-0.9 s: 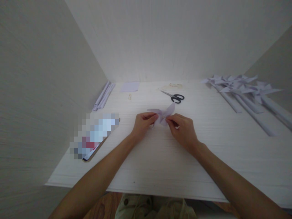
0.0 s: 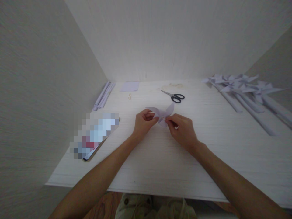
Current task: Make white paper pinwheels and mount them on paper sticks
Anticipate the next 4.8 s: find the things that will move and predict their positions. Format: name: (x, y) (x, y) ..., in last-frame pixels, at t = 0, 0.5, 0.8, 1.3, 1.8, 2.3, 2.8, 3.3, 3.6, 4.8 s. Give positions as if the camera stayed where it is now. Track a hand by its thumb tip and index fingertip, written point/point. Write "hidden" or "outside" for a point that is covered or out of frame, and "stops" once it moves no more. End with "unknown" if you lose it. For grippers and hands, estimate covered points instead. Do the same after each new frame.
left hand: (160, 118)/(158, 113) (161, 118)/(158, 114) (161, 119)/(158, 112) (161, 118)/(156, 109) (160, 118)/(155, 108) (160, 118)/(156, 109) (160, 118)/(155, 109) (158, 116)/(153, 109) (159, 116)/(153, 109) (159, 115)/(153, 112)

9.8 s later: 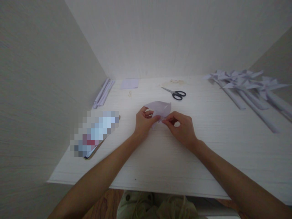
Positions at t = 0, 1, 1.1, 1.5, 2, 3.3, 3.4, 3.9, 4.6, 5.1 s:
white paper pinwheel head: (161, 111) (158, 109) (158, 109) (158, 110) (158, 111) (159, 112) (160, 112) (159, 116) (161, 121) (162, 122)
left hand: (161, 117)/(155, 107) (158, 114)/(152, 107) (159, 114)/(152, 107) (159, 115)/(153, 107) (160, 115)/(154, 107) (162, 116)/(158, 108) (162, 116)/(157, 108) (152, 107)/(152, 104) (153, 115)/(159, 114) (160, 122)/(162, 121)

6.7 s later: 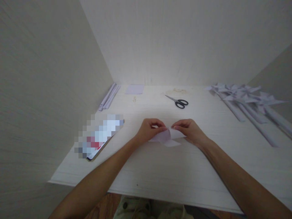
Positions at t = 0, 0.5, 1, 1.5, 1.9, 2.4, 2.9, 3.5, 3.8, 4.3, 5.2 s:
left hand: (167, 129)/(165, 128) (168, 130)/(166, 130) (169, 133)/(166, 131) (168, 132)/(167, 131) (168, 132)/(168, 131) (168, 131)/(169, 131) (167, 131)/(169, 129) (168, 132)/(171, 131) (169, 133)/(171, 132) (169, 132)/(168, 129) (167, 131)/(166, 130)

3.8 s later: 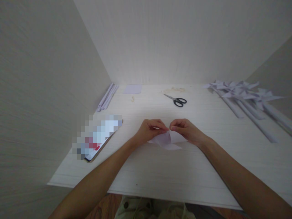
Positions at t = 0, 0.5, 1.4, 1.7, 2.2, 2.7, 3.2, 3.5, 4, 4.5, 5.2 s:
white paper pinwheel head: (168, 139) (169, 137) (168, 136) (168, 135) (168, 136) (167, 137) (166, 136) (166, 136) (166, 139) (166, 139) (167, 118)
left hand: (167, 132)/(169, 130) (167, 131)/(166, 128) (165, 130)/(164, 129) (166, 130)/(166, 129) (165, 129)/(166, 130) (166, 130)/(166, 130) (165, 130)/(165, 130) (165, 130)/(165, 131) (165, 131)/(165, 133) (166, 130)/(165, 132) (155, 117)/(153, 118)
right hand: (170, 129)/(171, 130) (170, 127)/(172, 127) (170, 126)/(172, 127) (170, 126)/(173, 127) (171, 127)/(173, 127) (170, 128)/(172, 128) (169, 126)/(171, 127) (169, 127)/(171, 127) (168, 128)/(170, 129) (167, 129)/(168, 130) (177, 116)/(178, 116)

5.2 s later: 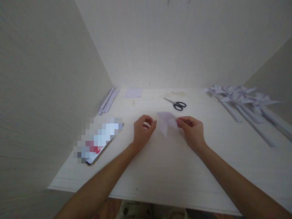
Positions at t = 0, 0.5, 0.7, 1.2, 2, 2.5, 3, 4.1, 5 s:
white paper pinwheel head: (167, 122) (164, 124) (164, 123) (164, 124) (168, 137) (172, 139) (173, 140) (177, 144) (177, 143)
left hand: (156, 121)/(153, 122) (157, 126)/(160, 125) (157, 125)/(158, 126) (159, 125)/(159, 127) (165, 134)/(165, 134) (167, 138)/(165, 137) (169, 141)/(167, 139) (171, 146)/(169, 145) (172, 146)/(169, 145)
right hand: (176, 120)/(177, 119) (171, 125)/(173, 124) (171, 125)/(172, 124) (169, 128)/(168, 129) (171, 129)/(171, 131) (174, 134)/(174, 134) (174, 137)/(173, 134) (174, 137)/(174, 139) (173, 136)/(175, 139)

